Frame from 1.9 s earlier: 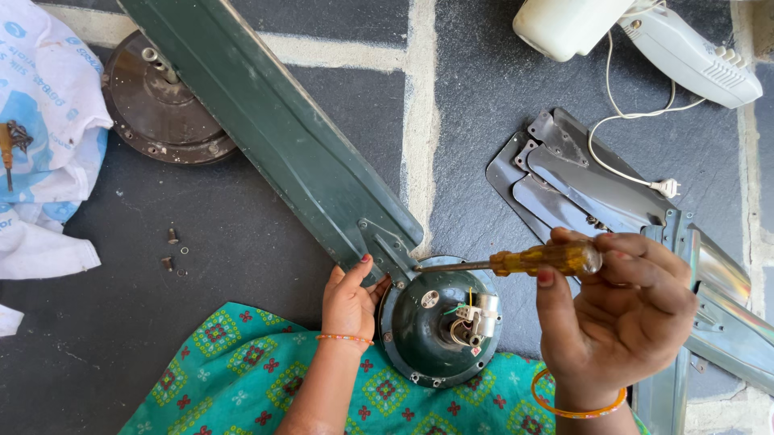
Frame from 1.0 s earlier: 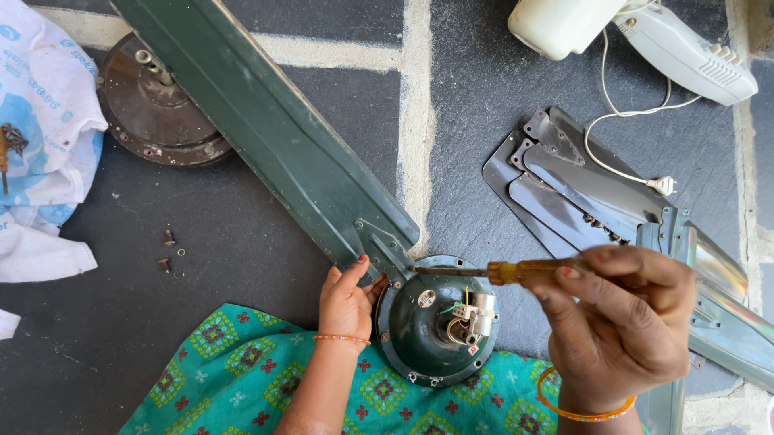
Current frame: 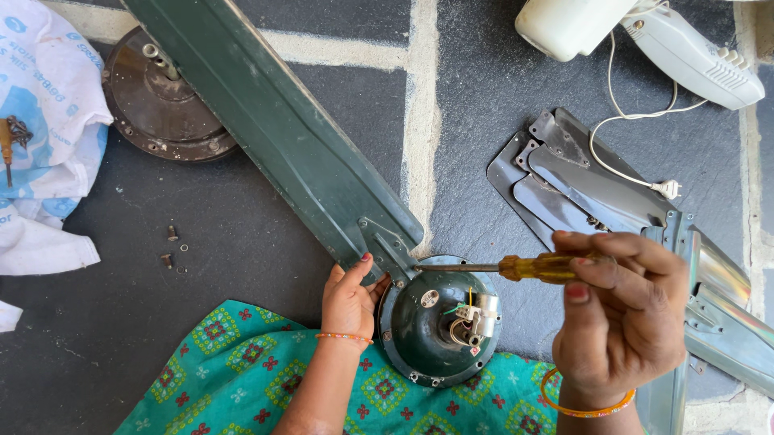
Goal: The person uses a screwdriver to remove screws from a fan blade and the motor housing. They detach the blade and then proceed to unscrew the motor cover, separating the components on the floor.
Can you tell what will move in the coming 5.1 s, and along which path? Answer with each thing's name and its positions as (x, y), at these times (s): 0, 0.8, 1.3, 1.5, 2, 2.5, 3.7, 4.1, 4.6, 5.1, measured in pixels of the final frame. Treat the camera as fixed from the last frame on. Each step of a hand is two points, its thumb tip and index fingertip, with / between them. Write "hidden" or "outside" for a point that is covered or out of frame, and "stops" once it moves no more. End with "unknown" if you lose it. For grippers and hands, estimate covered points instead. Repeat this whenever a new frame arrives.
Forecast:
yellow-handled screwdriver: (510, 268) (529, 276) (498, 194) (466, 198) (440, 207) stops
small metal screw: (415, 267) (415, 267) (415, 267) (415, 267) (415, 267) (418, 271) (427, 255) hidden hidden hidden
right hand: (581, 269)/(585, 265) (590, 309)/(592, 337) (546, 211)/(560, 222) (503, 231)/(502, 217) (450, 254)/(452, 247) (418, 274)/(431, 272) (434, 257)/(436, 247) (421, 271)/(417, 258) (421, 267)/(421, 258) (443, 260)/(441, 250)

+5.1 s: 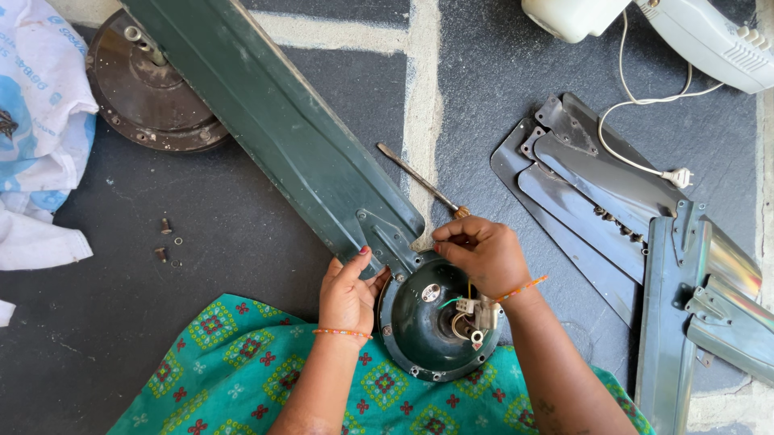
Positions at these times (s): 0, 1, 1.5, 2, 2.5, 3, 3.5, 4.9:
small metal screw: hidden hidden hidden (126, 216) (148, 208) (160, 206) hidden hidden
left hand: (363, 251)/(365, 234) (356, 236)/(351, 222) (376, 226)/(374, 211) (380, 215)/(392, 204) (383, 224)/(395, 218) (377, 224)/(389, 217) (382, 220)/(391, 212) (342, 254)/(350, 249)
right hand: (441, 248)/(438, 237) (460, 217)/(440, 217) (362, 273)/(350, 257) (101, 232)/(105, 215) (134, 217)/(122, 204) (156, 219)/(124, 190) (137, 210)/(132, 202) (648, 247)/(667, 242)

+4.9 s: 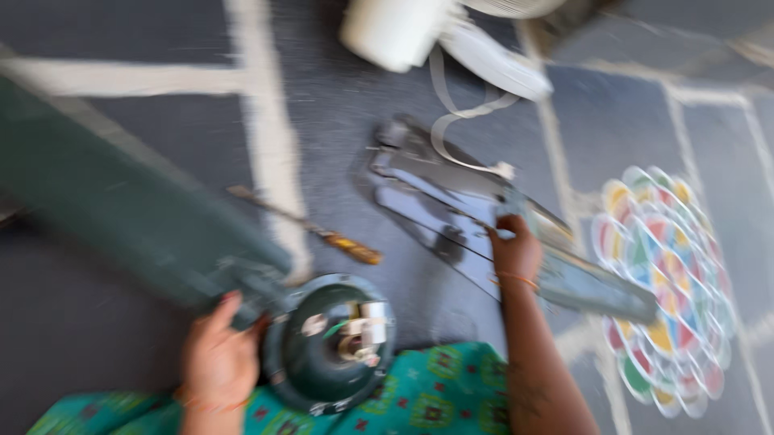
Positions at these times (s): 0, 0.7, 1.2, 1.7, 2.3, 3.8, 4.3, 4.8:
yellow-handled screwdriver: (310, 226) (315, 224) (410, 259) (298, 333) (288, 317) (250, 342) (256, 338) (256, 339)
left hand: (229, 297)/(237, 291) (235, 290)/(240, 273) (236, 286)/(239, 269) (237, 285)/(240, 270) (240, 286)/(243, 271) stops
right hand: (490, 229)/(500, 222) (379, 255)/(381, 235) (528, 210)/(488, 199) (451, 304)/(430, 291) (389, 291)/(431, 259) (366, 311)/(414, 289) (373, 303)/(417, 283) (371, 305)/(416, 283)

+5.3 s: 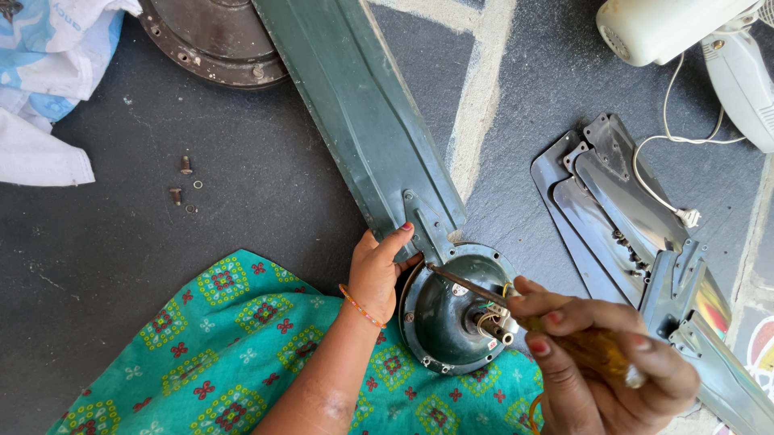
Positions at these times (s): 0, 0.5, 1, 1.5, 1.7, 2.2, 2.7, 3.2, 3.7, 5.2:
yellow-handled screwdriver: (522, 312) (518, 317) (518, 310) (535, 292) (536, 289) (514, 305) (514, 313) (526, 298) (518, 315) (485, 295)
left hand: (405, 227)/(406, 213) (408, 229)/(403, 213) (408, 228)/(403, 211) (403, 226)/(399, 213) (403, 225)/(399, 213) (405, 227)/(401, 213) (404, 226)/(400, 211) (404, 218)/(399, 203) (393, 211)/(394, 199) (415, 277)/(404, 227)
right hand: (537, 335)/(621, 338) (549, 365)/(618, 369) (646, 410)/(610, 360) (629, 360)/(630, 281) (590, 315)/(651, 280) (551, 344)/(606, 316) (562, 356)/(589, 323) (573, 328)/(619, 311) (583, 327)/(583, 284) (494, 294)/(509, 249)

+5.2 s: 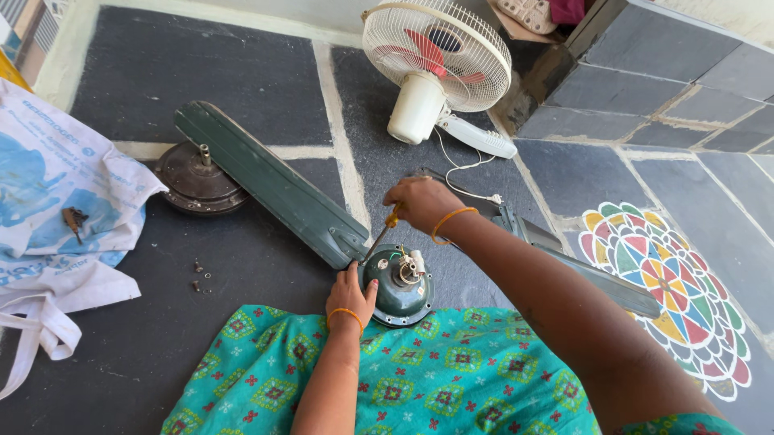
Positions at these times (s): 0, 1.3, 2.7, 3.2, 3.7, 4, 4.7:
right hand: (390, 219)/(385, 202) (396, 229)/(393, 211) (391, 225)/(380, 194) (388, 225)/(380, 203) (395, 224)/(390, 201) (398, 208)/(400, 198) (393, 215)/(373, 195)

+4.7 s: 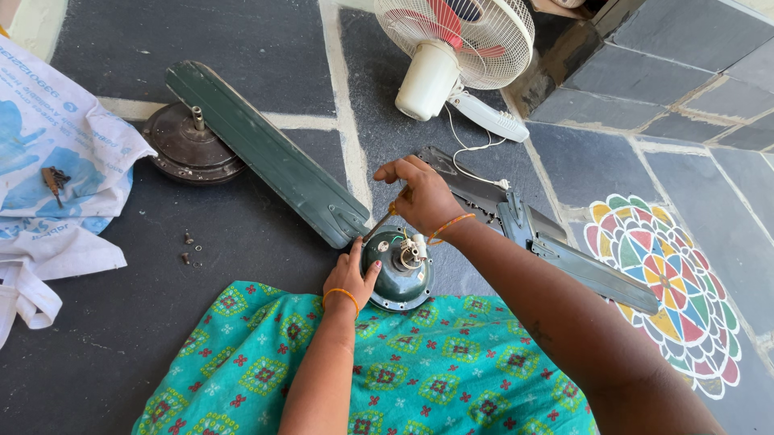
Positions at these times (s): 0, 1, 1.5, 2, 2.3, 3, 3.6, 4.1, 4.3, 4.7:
yellow-handled screwdriver: (391, 213) (401, 219) (418, 224) (450, 240) (444, 235) (447, 229) stops
left hand: (379, 264)/(358, 237) (375, 263)/(355, 236) (371, 266)/(352, 236) (364, 272)/(348, 239) (374, 272)/(357, 240) (343, 252)/(332, 254) (340, 248)/(331, 252) (354, 247)/(349, 247) (361, 250)/(357, 247) (360, 257)/(357, 257)
right hand: (401, 200)/(381, 177) (403, 214)/(415, 202) (434, 223)/(426, 217) (464, 257)/(463, 249) (458, 249)/(455, 244) stops

